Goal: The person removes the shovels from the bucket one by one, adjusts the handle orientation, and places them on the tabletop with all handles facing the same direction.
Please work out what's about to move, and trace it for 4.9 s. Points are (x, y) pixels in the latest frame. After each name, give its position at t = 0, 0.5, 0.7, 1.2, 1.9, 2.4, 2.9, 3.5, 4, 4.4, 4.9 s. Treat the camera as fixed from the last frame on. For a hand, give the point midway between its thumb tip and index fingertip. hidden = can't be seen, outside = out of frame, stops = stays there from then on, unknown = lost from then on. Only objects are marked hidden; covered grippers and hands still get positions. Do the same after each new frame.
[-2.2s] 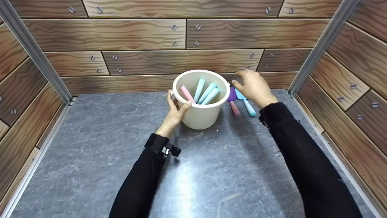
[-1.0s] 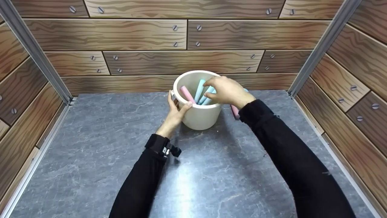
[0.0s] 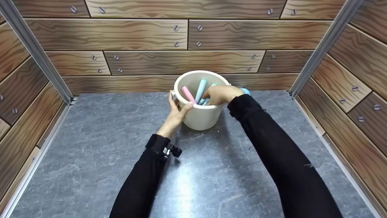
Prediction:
blue toy shovel with square blade: (204, 100) (204, 99) (203, 100) (204, 101) (205, 102) (205, 101) (208, 98) (212, 95) (216, 91) (219, 87) (221, 81)
right hand: (209, 107) (210, 107) (210, 107) (213, 108) (215, 108) (218, 103) (221, 98) (226, 91) (231, 88) (235, 86) (237, 81)

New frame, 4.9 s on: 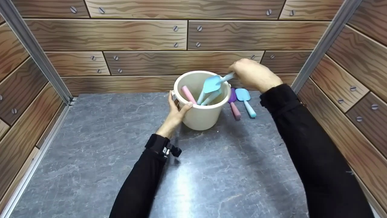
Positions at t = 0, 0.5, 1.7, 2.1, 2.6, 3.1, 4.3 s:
blue toy shovel with square blade: (220, 81) (221, 75) (237, 64) (244, 66) (251, 72) (254, 78) (263, 90)
right hand: (237, 81) (239, 75) (255, 69) (260, 72) (268, 78) (270, 83) (276, 95)

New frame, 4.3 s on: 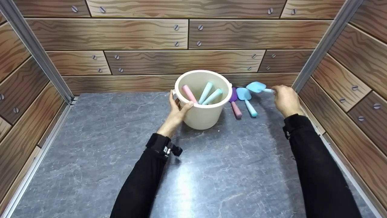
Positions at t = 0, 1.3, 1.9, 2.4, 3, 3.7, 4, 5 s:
blue toy shovel with square blade: (264, 89) (268, 98) (263, 100) stops
right hand: (277, 94) (277, 104) (270, 110) (267, 112) (268, 104) (262, 89) (257, 84) (232, 79)

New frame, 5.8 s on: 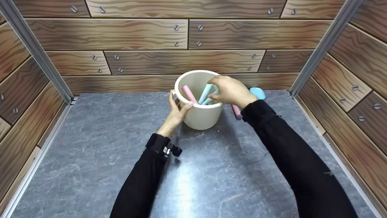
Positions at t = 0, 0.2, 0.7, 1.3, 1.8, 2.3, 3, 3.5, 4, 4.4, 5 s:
blue toy shovel with pointed blade: (209, 99) (209, 99) (209, 99) (205, 102) (207, 103) (206, 103) (206, 103) (207, 102) (208, 100) (210, 98) (216, 95)
right hand: (214, 94) (212, 97) (209, 101) (210, 105) (212, 107) (213, 107) (216, 109) (219, 108) (218, 101) (220, 98) (225, 94)

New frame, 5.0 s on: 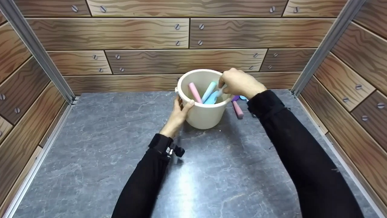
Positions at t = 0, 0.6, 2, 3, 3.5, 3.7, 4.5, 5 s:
blue toy shovel with pointed blade: (217, 94) (221, 91) (230, 73) (249, 72) (260, 79) (263, 81) (272, 88) (281, 93)
right hand: (227, 93) (232, 89) (243, 75) (262, 77) (272, 84) (274, 86) (282, 93) (289, 97)

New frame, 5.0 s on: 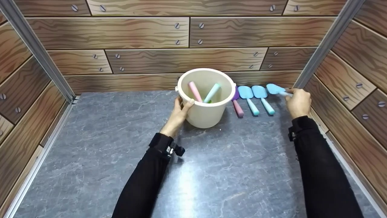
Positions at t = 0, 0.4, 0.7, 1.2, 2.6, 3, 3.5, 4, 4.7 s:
blue toy shovel with pointed blade: (282, 92) (283, 97) (283, 98) (277, 98) (281, 101) stops
left hand: (193, 100) (193, 100) (193, 99) (193, 101) (193, 100) (193, 100) (194, 100) (192, 101) (179, 92)
right hand: (289, 96) (290, 101) (288, 103) (284, 105) (261, 89) (251, 87) (242, 88) (237, 91) (237, 93)

